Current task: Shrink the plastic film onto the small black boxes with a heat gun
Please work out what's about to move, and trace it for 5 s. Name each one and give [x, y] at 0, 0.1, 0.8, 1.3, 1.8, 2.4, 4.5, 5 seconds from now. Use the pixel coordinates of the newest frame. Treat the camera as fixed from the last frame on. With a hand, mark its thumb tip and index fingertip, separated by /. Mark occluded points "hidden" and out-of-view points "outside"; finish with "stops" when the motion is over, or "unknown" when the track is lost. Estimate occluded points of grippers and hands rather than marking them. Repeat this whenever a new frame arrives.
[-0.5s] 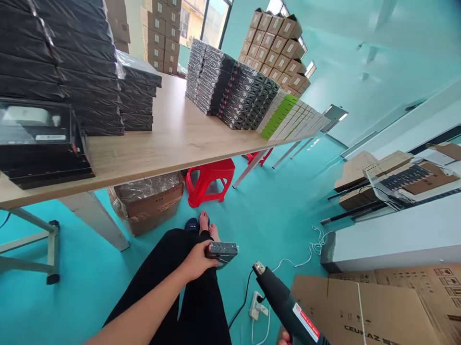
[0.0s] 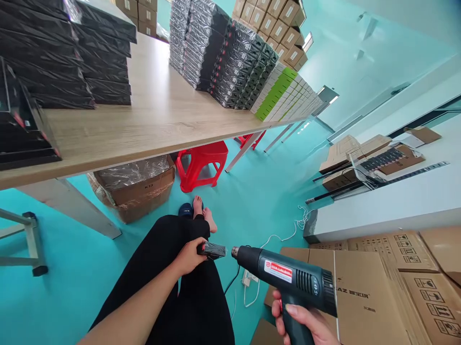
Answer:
small black film-wrapped box: [212, 250] [212, 250] [206, 252] [210, 246] [191, 242] [194, 244] [192, 246] [197, 248]
dark green heat gun: [287, 278] [286, 276] [260, 275] [279, 273] [294, 284] [278, 289] [252, 271] [249, 248]
left hand: [207, 257]/[210, 247] [205, 256]/[210, 247] [201, 258]/[210, 250] [204, 252]/[208, 242] [189, 226]/[197, 231] [185, 227]/[203, 230] [196, 229]/[202, 237] [193, 230]/[203, 238]

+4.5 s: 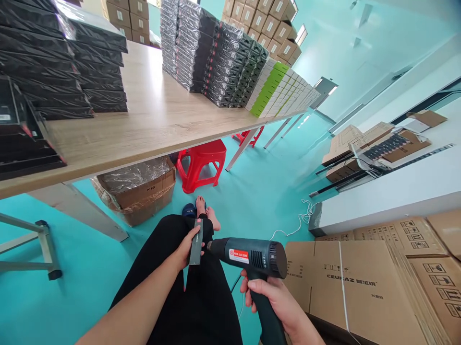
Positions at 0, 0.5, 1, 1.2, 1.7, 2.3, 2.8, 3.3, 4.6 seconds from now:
small black film-wrapped box: [196, 242] [201, 244] [193, 227] [194, 227] [202, 241] stops
dark green heat gun: [252, 261] [248, 239] [245, 268] [251, 271] [270, 251] [245, 253] [243, 242] [249, 232] [259, 230]
left hand: [198, 226]/[205, 233] [196, 227]/[206, 234] [183, 219]/[193, 218] [182, 218]/[194, 216] [198, 225]/[209, 231] [200, 227]/[208, 234] [198, 227]/[205, 233] stops
right hand: [253, 283]/[244, 278] [245, 256]/[238, 251] [244, 288]/[236, 281] [249, 292]/[238, 286] [269, 265]/[259, 260] [245, 276]/[236, 269] [243, 268]/[235, 267] [246, 249]/[238, 244] [257, 249]/[250, 245]

